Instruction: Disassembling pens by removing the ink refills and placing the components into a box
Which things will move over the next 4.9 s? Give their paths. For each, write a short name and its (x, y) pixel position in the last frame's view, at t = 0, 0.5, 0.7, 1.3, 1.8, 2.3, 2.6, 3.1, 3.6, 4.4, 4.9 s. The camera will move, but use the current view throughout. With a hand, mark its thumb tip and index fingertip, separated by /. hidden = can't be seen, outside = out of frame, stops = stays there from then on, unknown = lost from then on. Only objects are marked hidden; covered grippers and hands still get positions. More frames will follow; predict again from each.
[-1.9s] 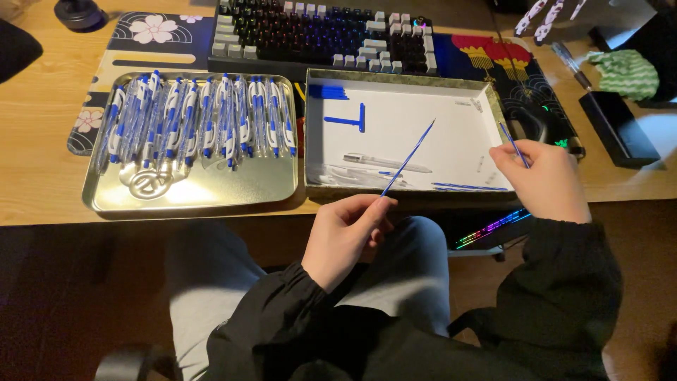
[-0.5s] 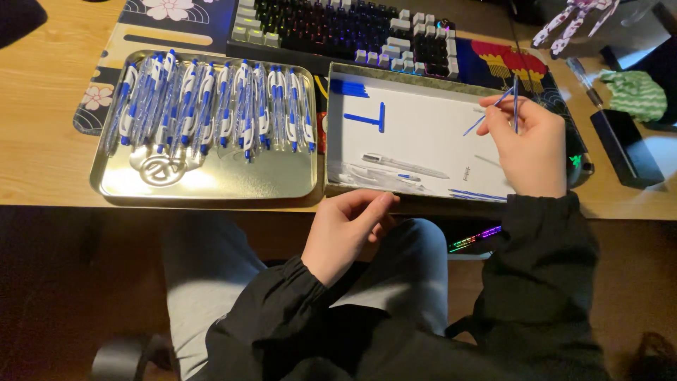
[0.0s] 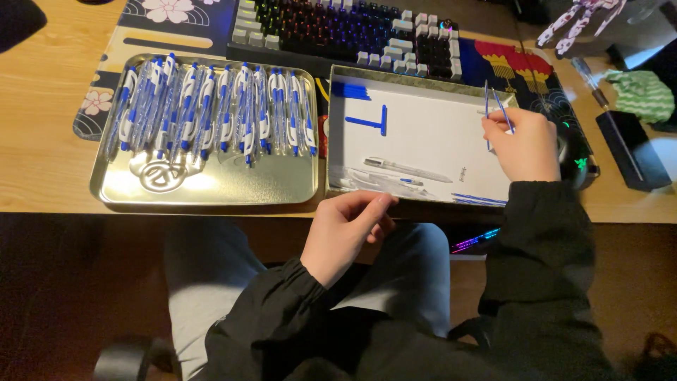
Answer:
blue ink refill: (487, 115) (489, 147) (482, 192) (502, 199) stops
blue ink refill: (504, 112) (514, 141) (514, 155) (500, 122) (516, 127) (494, 133) (480, 136) (471, 133) (468, 142) (471, 164) (462, 162)
clear pen with white clip: (225, 109) (225, 109) (225, 109) (225, 109) (225, 109) (225, 109) (225, 103) (217, 119) (277, 107) (359, 179) (409, 192)
left hand: (387, 199)/(398, 206) (389, 199)/(399, 209) (392, 199)/(402, 209) (382, 198)/(395, 207) (298, 138)/(311, 134) (233, 148)/(232, 138) (232, 149)/(226, 128) (212, 150)/(209, 130) (264, 136)/(270, 116) (353, 181)/(357, 167) (387, 210)/(394, 198)
right hand: (488, 121)/(487, 127) (494, 163)/(493, 163) (494, 178)/(491, 171) (476, 136)/(488, 142) (510, 122)/(491, 127) (485, 130)/(466, 132) (471, 133)/(454, 134) (459, 130)/(440, 140) (452, 140)/(435, 152) (443, 155)/(417, 151) (448, 151)/(428, 153)

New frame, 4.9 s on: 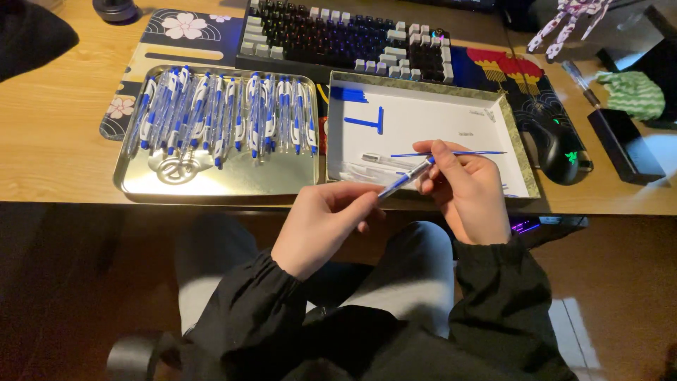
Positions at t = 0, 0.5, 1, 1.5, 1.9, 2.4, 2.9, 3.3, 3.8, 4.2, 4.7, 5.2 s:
blue ink refill: (447, 153) (425, 163) (419, 154) (399, 170) (414, 170) (439, 143) (462, 160) (476, 151) (504, 120) (452, 126) (382, 115) (442, 137)
clear pen with white clip: (400, 182) (382, 186) (334, 173) (352, 172) (356, 173) (368, 189) (384, 188) (397, 185) (389, 205) (390, 204) (394, 207) (382, 202)
blue pen plunger: hidden hidden hidden hidden hidden hidden (398, 170) (413, 160) (439, 125) (407, 120) (374, 116) (370, 107)
left hand: (379, 197)/(386, 188) (394, 198)/(385, 192) (344, 152)/(343, 143) (347, 152)/(339, 145) (363, 162)/(354, 146) (380, 178)/(375, 169) (388, 201)/(385, 188) (399, 197)/(399, 189) (390, 217)/(391, 209) (393, 213)/(395, 206) (396, 217)/(398, 210) (387, 197)/(388, 173)
right hand: (434, 143)/(417, 146) (405, 157)/(393, 154) (401, 147)/(387, 142) (375, 162)/(360, 156) (385, 162)/(371, 162) (433, 136)/(413, 170) (404, 155)/(400, 159) (421, 136)/(411, 145) (455, 101)/(449, 106) (415, 129)/(419, 122) (372, 128)/(369, 105) (401, 152)/(387, 149)

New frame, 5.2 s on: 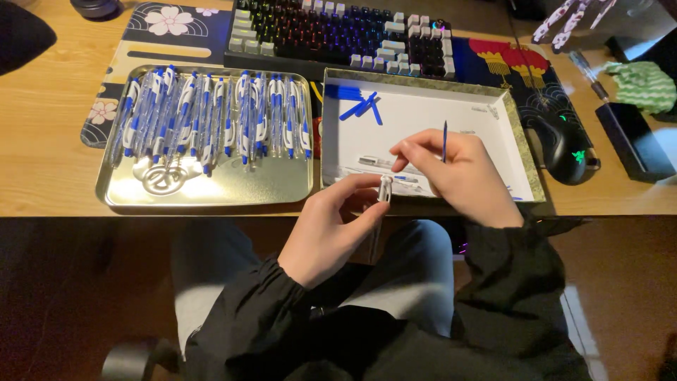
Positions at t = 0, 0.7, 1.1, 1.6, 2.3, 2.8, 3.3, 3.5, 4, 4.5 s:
blue ink refill: (444, 143) (489, 168) (483, 157) (607, 133) (425, 149) (424, 154) (505, 131) (516, 130) (518, 98) (492, 122)
clear pen with white clip: (381, 212) (381, 174) (428, 147) (551, 107) (387, 152) (381, 173) stops
blue ink refill: hidden hidden hidden (419, 174) (357, 132) (367, 134) (409, 157) (416, 159) (398, 154) (397, 149)
left hand: (386, 207)/(387, 181) (341, 169)/(353, 167) (385, 200)/(395, 202) (374, 204)/(383, 208) (332, 181)/(347, 181) (338, 182)/(351, 180) (365, 192)/(372, 191) (368, 195)/(375, 194) (357, 191)/(365, 196) (355, 189)/(363, 189)
right hand: (401, 159)/(386, 155) (428, 179)/(426, 170) (419, 154)/(413, 146) (545, 118)/(529, 105) (393, 165)/(393, 148) (384, 158)/(377, 146) (447, 122)/(438, 118) (454, 121)/(447, 119) (488, 111)/(485, 115) (448, 126)/(438, 118)

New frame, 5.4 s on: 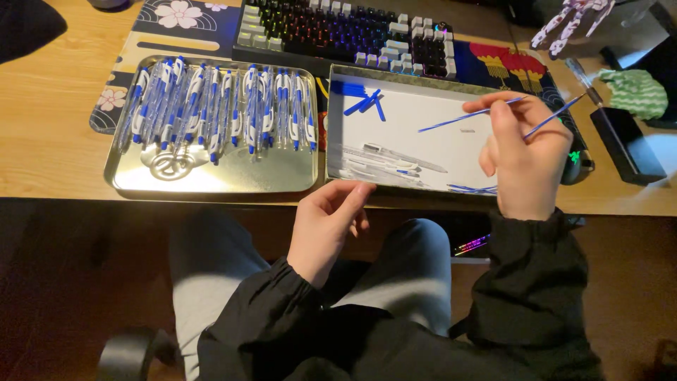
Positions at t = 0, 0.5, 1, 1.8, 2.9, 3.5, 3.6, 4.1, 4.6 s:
blue ink refill: (550, 119) (496, 149) (489, 130) (443, 139) (447, 139) (437, 144) stops
blue ink refill: (472, 114) (475, 189) (475, 189) hidden hidden hidden hidden hidden hidden
clear pen with white clip: hidden hidden hidden hidden (219, 89) (257, 106) (255, 128) (280, 120) (356, 169)
left hand: (365, 188)/(375, 192) (362, 185)/(370, 190) (371, 187)/(377, 192) (259, 114)/(260, 115) (204, 121)/(203, 100) (254, 93)/(238, 58) (257, 91)/(246, 69) (272, 98)/(279, 91) (336, 136)/(344, 129)
right hand: (499, 105)/(487, 113) (471, 163)/(463, 165) (475, 139)/(454, 148) (442, 116)/(410, 127) (445, 116)/(405, 129) (432, 126)/(398, 145) (429, 128)/(396, 146) (431, 130)/(400, 147) (422, 132)/(400, 125)

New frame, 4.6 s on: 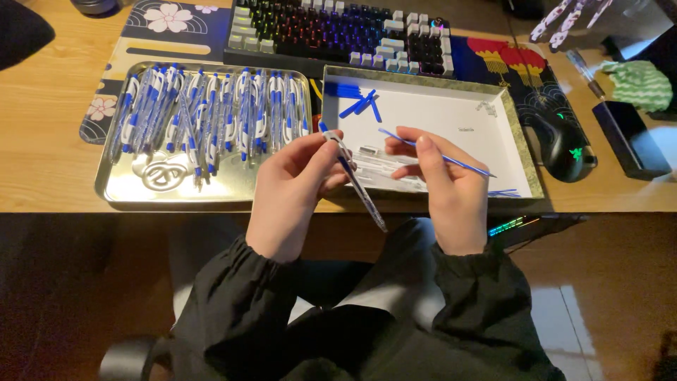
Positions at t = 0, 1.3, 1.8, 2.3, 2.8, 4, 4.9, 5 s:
blue ink refill: (437, 153) (424, 166) (425, 163) (450, 147) (428, 153) (483, 98) (418, 81) (420, 85)
clear pen with white clip: (353, 178) (358, 175) (358, 178) (359, 182) (374, 177) (361, 200) (287, 193) (289, 194)
blue pen plunger: hidden hidden hidden hidden (392, 157) (428, 120) (349, 124) (349, 124)
left hand: (332, 146)/(341, 137) (359, 163)/(360, 150) (362, 161)/(359, 147) (369, 164)/(364, 152) (385, 187)/(374, 172) (371, 183)/(373, 177) (287, 170)/(290, 157) (291, 169)/(291, 149)
right hand: (421, 140)/(398, 132) (401, 156)/(373, 157) (393, 159)/(375, 157) (435, 141)/(405, 160) (386, 162)/(382, 154) (441, 91)/(429, 97) (392, 96)/(391, 104) (394, 100)/(386, 107)

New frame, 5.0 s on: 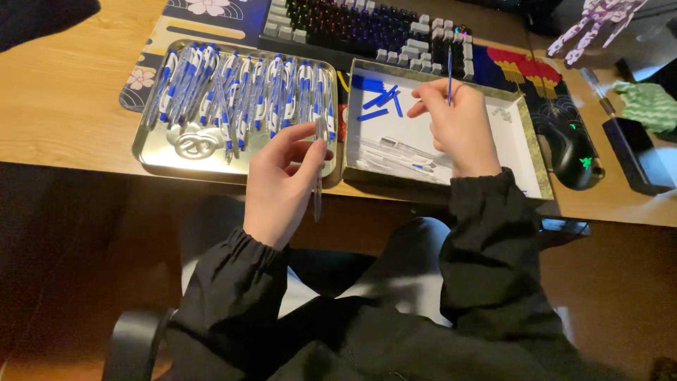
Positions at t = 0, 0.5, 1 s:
blue ink refill: (450, 77) (419, 166) (464, 167)
clear pen with white clip: (318, 169) (380, 168) (437, 184)
left hand: (324, 145)/(323, 128) (369, 150)/(361, 114) (387, 181)/(382, 170)
right hand: (424, 89)/(415, 96) (386, 187)/(380, 159) (412, 173)/(401, 160)

